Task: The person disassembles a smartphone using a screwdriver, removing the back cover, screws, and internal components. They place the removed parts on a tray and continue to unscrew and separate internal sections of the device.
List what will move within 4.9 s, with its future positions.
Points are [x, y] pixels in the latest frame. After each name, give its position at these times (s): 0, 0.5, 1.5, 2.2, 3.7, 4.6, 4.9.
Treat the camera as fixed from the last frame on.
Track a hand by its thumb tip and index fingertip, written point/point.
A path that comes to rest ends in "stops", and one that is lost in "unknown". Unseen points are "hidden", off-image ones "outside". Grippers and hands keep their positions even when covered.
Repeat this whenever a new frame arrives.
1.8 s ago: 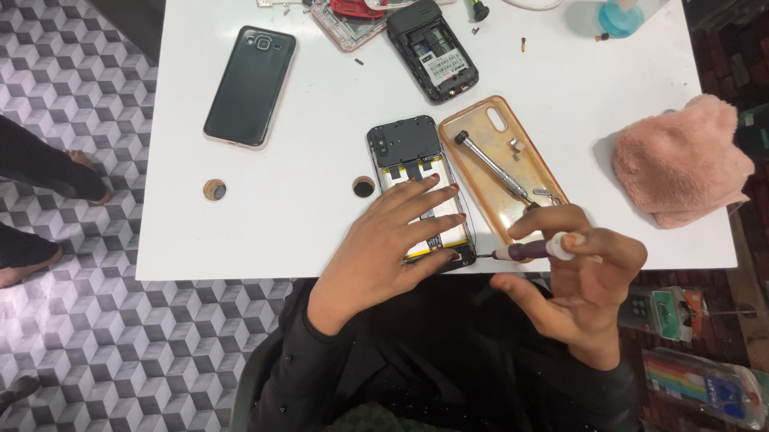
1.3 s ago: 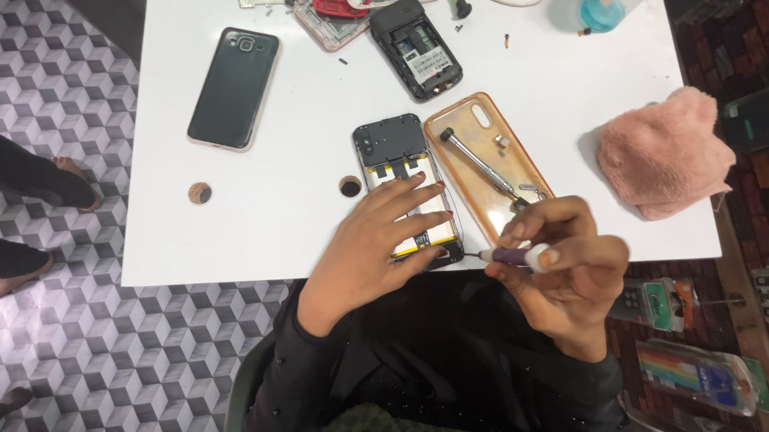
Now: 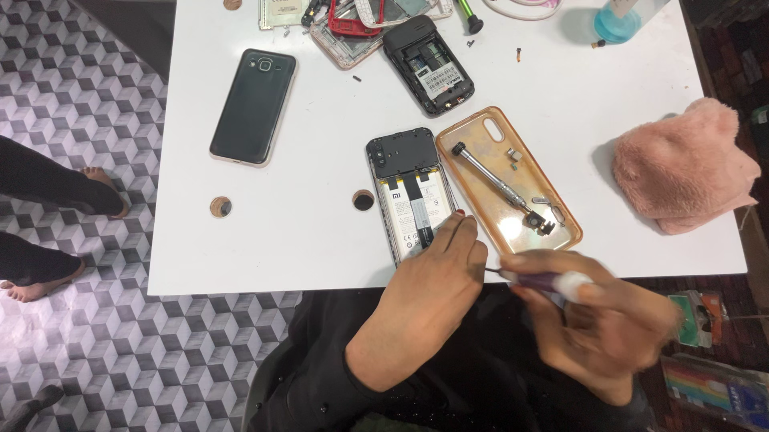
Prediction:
purple and white screwdriver: [541, 282] [604, 296] [586, 299] [638, 305] [578, 309] [499, 258] [472, 253]
left hand: [459, 273]/[462, 254] [459, 270]/[466, 251] [454, 271]/[467, 242] [510, 243]/[515, 228] [436, 217]/[438, 205] [428, 231]/[443, 215] [438, 237]/[444, 217]
right hand: [530, 290]/[577, 270] [585, 301]/[675, 293] [563, 308]/[642, 298] [609, 298]/[706, 314] [549, 320]/[640, 300] [483, 264]/[544, 253] [457, 261]/[506, 243]

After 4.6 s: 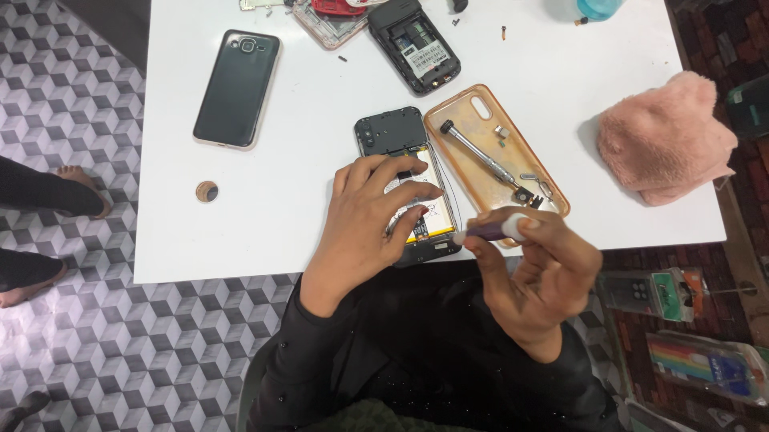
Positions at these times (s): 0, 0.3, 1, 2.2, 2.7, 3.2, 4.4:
purple and white screwdriver: [488, 232] [462, 227] [435, 230] [436, 232] [445, 234] [442, 239] [448, 216]
right hand: [473, 239]/[531, 222] [448, 237]/[495, 215] [410, 239]/[444, 213] [416, 255]/[450, 219] [428, 247]/[461, 218] [427, 255]/[458, 230] [439, 233]/[471, 194]

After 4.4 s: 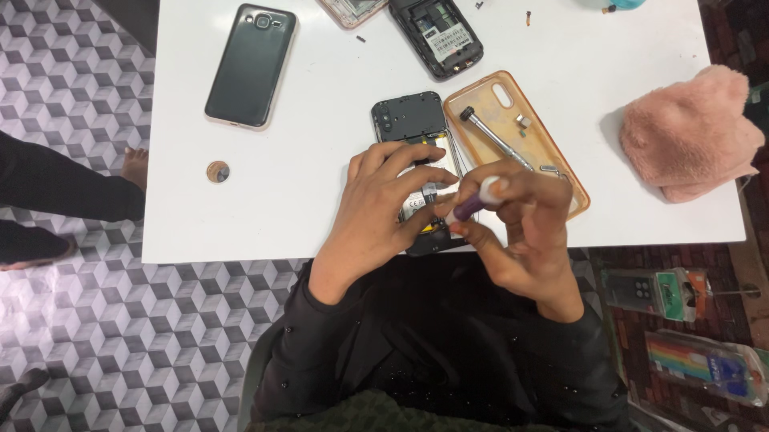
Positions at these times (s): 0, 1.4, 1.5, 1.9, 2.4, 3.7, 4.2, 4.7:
purple and white screwdriver: [470, 206] [449, 209] [453, 208] [446, 207] [445, 214] [451, 219] [458, 215] [505, 214]
right hand: [457, 224]/[497, 184] [430, 232]/[465, 189] [434, 229]/[471, 185] [440, 231]/[453, 187] [444, 233]/[453, 197] [446, 238]/[471, 205] [446, 241]/[487, 197] [487, 232]/[548, 190]

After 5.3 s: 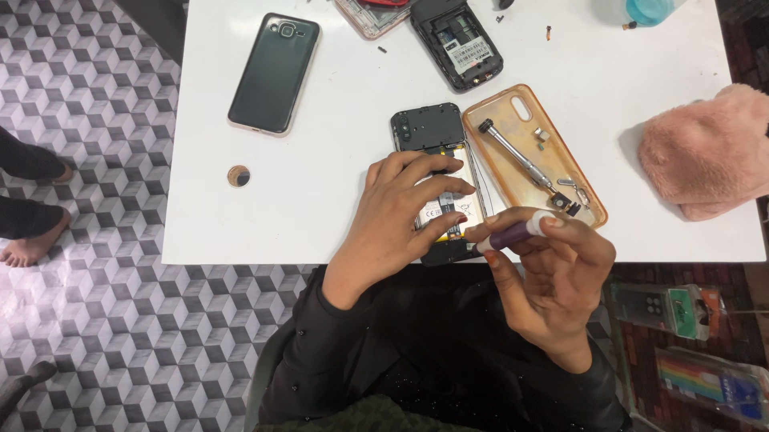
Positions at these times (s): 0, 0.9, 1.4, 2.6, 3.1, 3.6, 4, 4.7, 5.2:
purple and white screwdriver: [509, 235] [491, 252] [496, 248] [495, 240] [494, 242] [540, 232] [607, 275] [614, 289] [595, 300]
left hand: [460, 218]/[464, 192] [461, 220]/[466, 193] [462, 220]/[463, 196] [458, 222]/[459, 198] [431, 193]/[447, 187] [445, 225]/[444, 215] [434, 272]/[451, 255] [440, 258]/[444, 254] [431, 273]/[431, 242]
right hand: [488, 253]/[542, 217] [471, 277]/[511, 236] [492, 264]/[535, 234] [485, 263]/[530, 226] [479, 265]/[526, 225] [509, 245]/[591, 217] [572, 277]/[669, 267] [580, 294]/[668, 286] [557, 302]/[652, 286]

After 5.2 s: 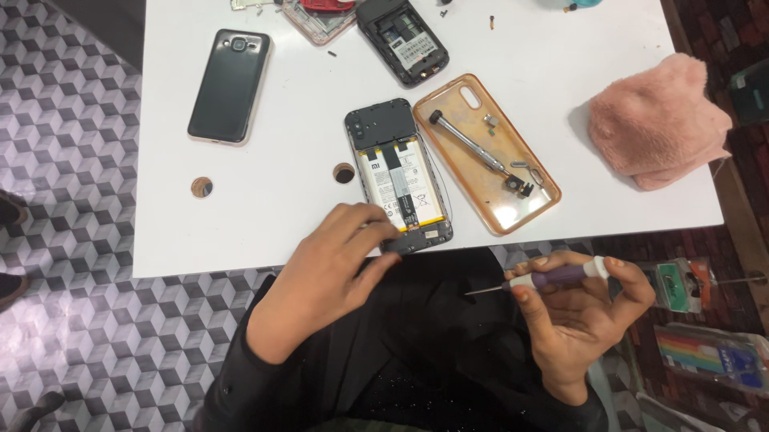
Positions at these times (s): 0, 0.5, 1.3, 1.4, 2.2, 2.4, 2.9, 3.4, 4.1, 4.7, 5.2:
purple and white screwdriver: [553, 277] [443, 223] [459, 208] [452, 210] [421, 221] [412, 219] [430, 214] [419, 224] [418, 215] [509, 162] [475, 211]
left hand: [393, 262]/[391, 232] [398, 265]/[376, 235] [406, 262]/[384, 236] [405, 260]/[384, 236] [405, 259]/[383, 235] [405, 258]/[383, 235] [404, 259]/[384, 234] [418, 252]/[390, 232] [417, 253]/[389, 234] [420, 253]/[390, 234] [423, 256]/[396, 230]
right hand: [518, 283]/[603, 259] [411, 241]/[476, 204] [430, 223]/[496, 188] [425, 223]/[487, 188] [420, 245]/[441, 211] [404, 233]/[422, 200] [426, 236]/[463, 198] [403, 252]/[434, 208] [403, 246]/[424, 201] [486, 180]/[524, 138] [441, 248]/[446, 214]

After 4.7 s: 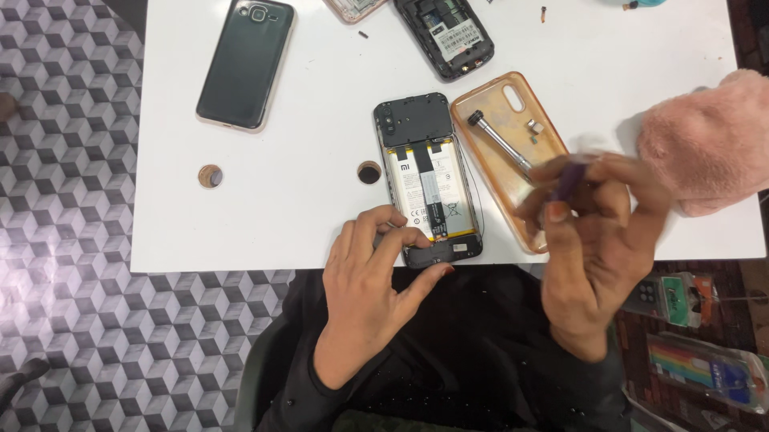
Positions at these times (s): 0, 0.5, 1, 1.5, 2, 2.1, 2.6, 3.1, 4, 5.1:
purple and white screwdriver: [567, 186] [510, 226] [503, 212] [492, 200] [493, 199] [492, 199] [493, 216] [497, 220] [623, 198] [619, 204]
black phone speaker cover piece: [443, 251] [443, 251] [443, 251] [443, 251] [443, 251] [443, 251] [438, 251] [440, 253] [566, 189] [573, 191]
left hand: [447, 267]/[416, 245] [450, 270]/[423, 242] [452, 269]/[422, 241] [449, 267]/[422, 241] [451, 268]/[423, 242] [450, 268]/[424, 242] [449, 267]/[423, 243] [450, 275]/[426, 244] [542, 203]/[547, 187] [522, 203]/[525, 196]
right hand: [535, 201]/[591, 163] [469, 262]/[478, 227] [471, 261]/[477, 229] [474, 243]/[480, 228] [480, 245]/[480, 232] [476, 241]/[478, 230] [461, 268]/[460, 225] [463, 268]/[465, 232] [567, 215]/[588, 189] [566, 223]/[579, 199]

